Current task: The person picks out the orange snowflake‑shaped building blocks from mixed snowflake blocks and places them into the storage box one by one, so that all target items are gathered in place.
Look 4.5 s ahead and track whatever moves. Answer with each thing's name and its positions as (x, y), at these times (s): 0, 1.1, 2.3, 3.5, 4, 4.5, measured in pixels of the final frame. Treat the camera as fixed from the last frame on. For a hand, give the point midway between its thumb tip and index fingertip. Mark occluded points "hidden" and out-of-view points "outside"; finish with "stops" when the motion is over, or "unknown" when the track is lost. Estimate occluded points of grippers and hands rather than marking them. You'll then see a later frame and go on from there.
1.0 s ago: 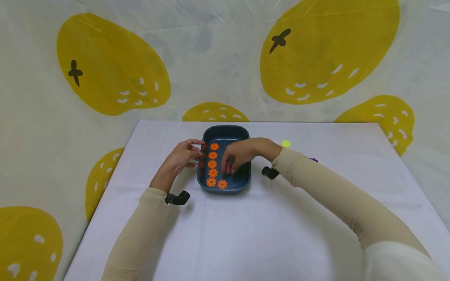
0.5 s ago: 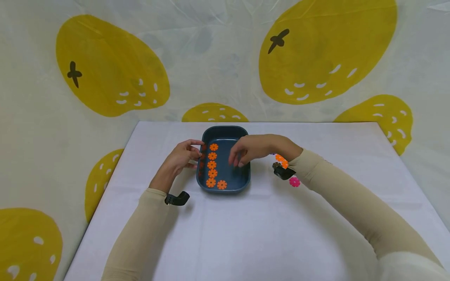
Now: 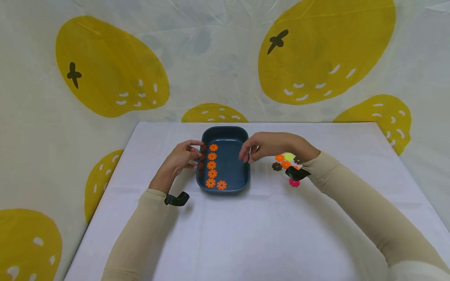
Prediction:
right hand: (250, 161) (275, 162) (293, 166) (303, 168) stops

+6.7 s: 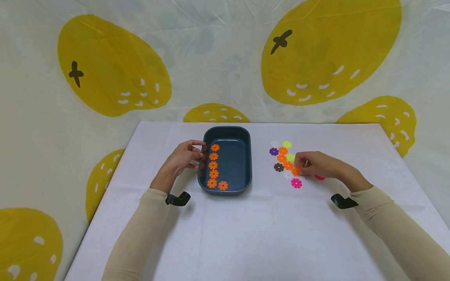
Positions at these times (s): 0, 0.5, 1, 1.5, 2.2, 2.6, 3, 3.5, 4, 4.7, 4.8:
orange snowflake block: (297, 171) (297, 171) (297, 172) (295, 171) (290, 166) (285, 163) (279, 159) (270, 157) (261, 155) (248, 156) (247, 156)
right hand: (303, 172) (303, 174) (304, 174) (303, 171) (298, 166) (293, 163) (287, 160) (277, 158) (268, 156) (255, 156) (254, 157)

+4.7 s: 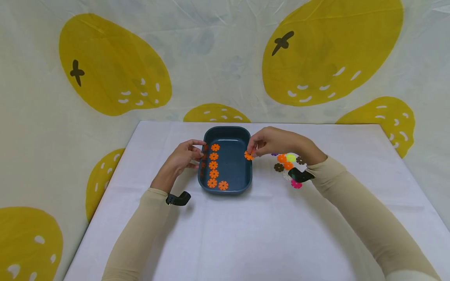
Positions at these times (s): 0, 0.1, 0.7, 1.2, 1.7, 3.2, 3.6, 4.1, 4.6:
orange snowflake block: (249, 155) (247, 155) (241, 157) (236, 161) (231, 164) (225, 173) stops
right hand: (256, 156) (255, 156) (247, 157) (241, 161) (237, 164) (231, 174) (232, 173) (234, 169) (241, 165)

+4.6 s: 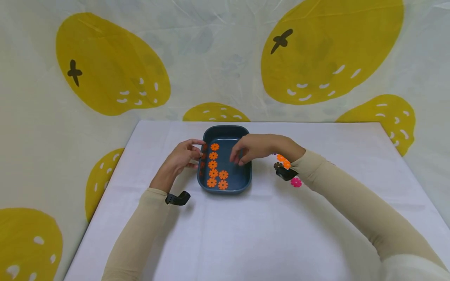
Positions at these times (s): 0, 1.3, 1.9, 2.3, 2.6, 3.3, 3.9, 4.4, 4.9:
right hand: (240, 165) (269, 160) (281, 163) (288, 164) (293, 164) stops

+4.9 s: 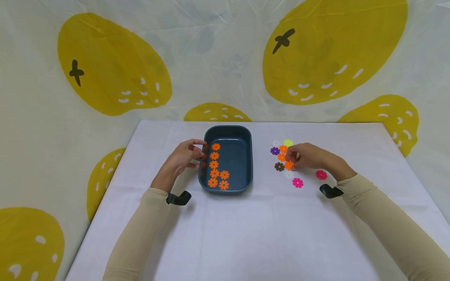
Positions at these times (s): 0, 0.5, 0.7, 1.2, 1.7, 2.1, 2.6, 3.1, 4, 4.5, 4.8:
orange snowflake block: (289, 165) (290, 165) (289, 163) (288, 162) (290, 164) (290, 165) (290, 166) (290, 166) (282, 161) (275, 156) (271, 153)
right hand: (295, 166) (296, 168) (295, 166) (293, 162) (294, 162) (295, 164) (296, 165) (296, 166) (290, 160) (283, 155) (278, 153)

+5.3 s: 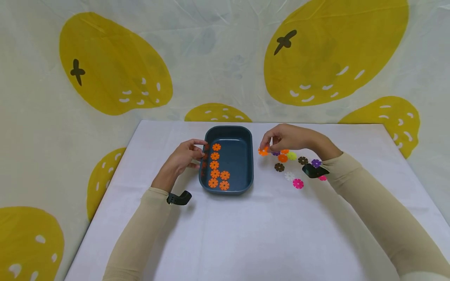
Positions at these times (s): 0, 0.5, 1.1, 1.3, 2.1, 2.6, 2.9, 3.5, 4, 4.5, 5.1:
orange snowflake block: (264, 151) (254, 151) (244, 152) (241, 153) (232, 157) (228, 160) (227, 162) (226, 164) stops
right hand: (269, 151) (260, 151) (249, 152) (247, 153) (237, 156) (233, 159) (231, 162) (231, 163) (231, 164) (232, 162) (238, 154)

